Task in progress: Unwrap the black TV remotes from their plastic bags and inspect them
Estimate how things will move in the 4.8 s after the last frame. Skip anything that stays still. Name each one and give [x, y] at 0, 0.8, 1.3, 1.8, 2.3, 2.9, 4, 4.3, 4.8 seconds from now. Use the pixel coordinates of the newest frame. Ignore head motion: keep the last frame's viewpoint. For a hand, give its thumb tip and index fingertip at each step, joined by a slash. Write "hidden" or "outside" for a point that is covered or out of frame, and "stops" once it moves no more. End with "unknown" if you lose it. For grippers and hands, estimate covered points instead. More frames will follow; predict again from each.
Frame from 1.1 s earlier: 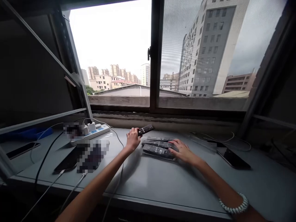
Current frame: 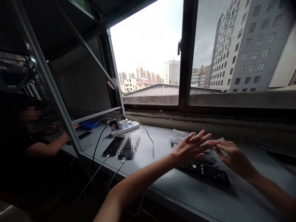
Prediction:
black TV remote: [203, 171] [198, 165] [198, 165] [208, 136] [221, 133] [216, 128] [218, 133] [213, 136] [219, 138]
empty clear plastic bag: [213, 144] [179, 137] [181, 137] [174, 140] [176, 135] [176, 138] [174, 141] stops
left hand: [206, 155]/[215, 145] [174, 137]/[182, 136] [175, 139]/[185, 138] [183, 141]/[179, 141] [184, 140]/[186, 141] [182, 143]/[185, 142] [185, 145]/[185, 141] [183, 142]/[183, 144] [187, 146]/[183, 145]
right hand: [215, 149]/[208, 146] [198, 161]/[195, 157] [198, 174]/[197, 160] [208, 142]/[207, 139] [216, 141]/[218, 130] [220, 140]/[223, 126] [215, 139]/[214, 137] [220, 136]/[221, 140] [237, 133]/[234, 144]

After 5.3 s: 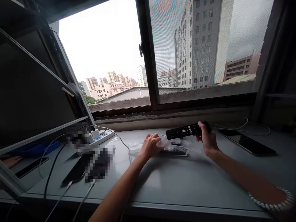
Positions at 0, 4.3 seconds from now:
left hand: [164, 145]/[160, 146] [168, 140]/[169, 134]

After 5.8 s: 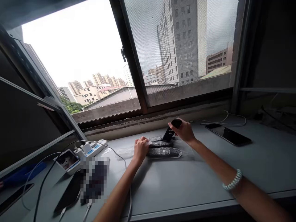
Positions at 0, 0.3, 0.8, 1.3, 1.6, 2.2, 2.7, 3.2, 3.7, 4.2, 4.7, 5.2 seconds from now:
black TV remote: [171, 131] [168, 133] [172, 128] [168, 134] [168, 136] [167, 139] [170, 140] [170, 139] [172, 141] [182, 122] [174, 132] [175, 131]
empty clear plastic bag: [132, 150] [136, 148] [136, 148] [138, 150] [138, 151] [140, 150] [141, 151] [140, 152] [141, 154] [138, 154] [135, 150] [130, 152]
left hand: [147, 143]/[149, 145] [151, 142]/[151, 145] [155, 144]/[153, 144] [158, 146]/[156, 147] [159, 147]/[155, 149] [161, 150]/[158, 151] [163, 153]/[159, 150] [160, 155]/[153, 151] [161, 152]/[156, 151] [158, 147]/[155, 145] [151, 146]/[149, 141] [146, 148]/[149, 147]
right hand: [170, 124]/[173, 127] [169, 126]/[177, 131] [174, 120]/[178, 127] [173, 126]/[170, 128] [171, 129]/[170, 129] [166, 137]/[166, 137] [167, 138]/[168, 138] [168, 137]/[172, 141] [169, 140]/[169, 141] [181, 117]/[181, 116] [179, 122]/[176, 125] [177, 123]/[176, 128]

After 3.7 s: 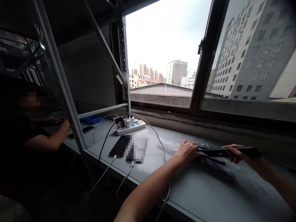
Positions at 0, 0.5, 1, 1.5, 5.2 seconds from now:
black TV remote: [227, 152] [256, 139] [234, 145] [235, 145] [225, 182]
empty clear plastic bag: [177, 147] [175, 144] [175, 140] [169, 139] [175, 157]
left hand: [204, 156]/[196, 152] [203, 150]/[198, 146] [194, 145]/[194, 138] [187, 143]/[190, 144] [167, 153]/[170, 155]
right hand: [227, 149]/[223, 151] [265, 132]/[259, 131] [251, 136]/[243, 138] [248, 136]/[241, 141] unknown

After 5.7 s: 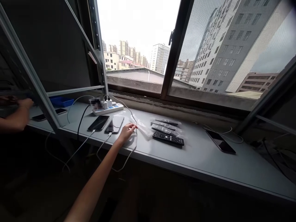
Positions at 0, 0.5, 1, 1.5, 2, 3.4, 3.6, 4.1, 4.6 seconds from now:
left hand: [136, 126]/[138, 129] [135, 125]/[137, 128] [135, 126]/[137, 130] [135, 128]/[137, 131] [136, 125]/[137, 129] [135, 132]/[137, 136] [135, 132]/[138, 136] [136, 130]/[138, 134] [141, 131]/[141, 135]

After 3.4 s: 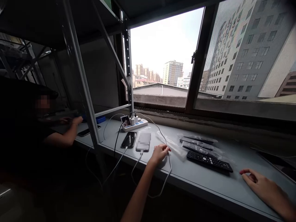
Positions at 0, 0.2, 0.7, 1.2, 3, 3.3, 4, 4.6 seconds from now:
black TV remote: [209, 162] [209, 162] [209, 162] [209, 162] [209, 162] [209, 162] [207, 150] [194, 137]
left hand: [168, 148]/[171, 153] [169, 148]/[171, 153] [169, 147]/[171, 151] [177, 148]/[176, 153] [198, 147]/[186, 135] [198, 153]/[192, 143] [200, 154]/[199, 146] [191, 140]/[187, 134]

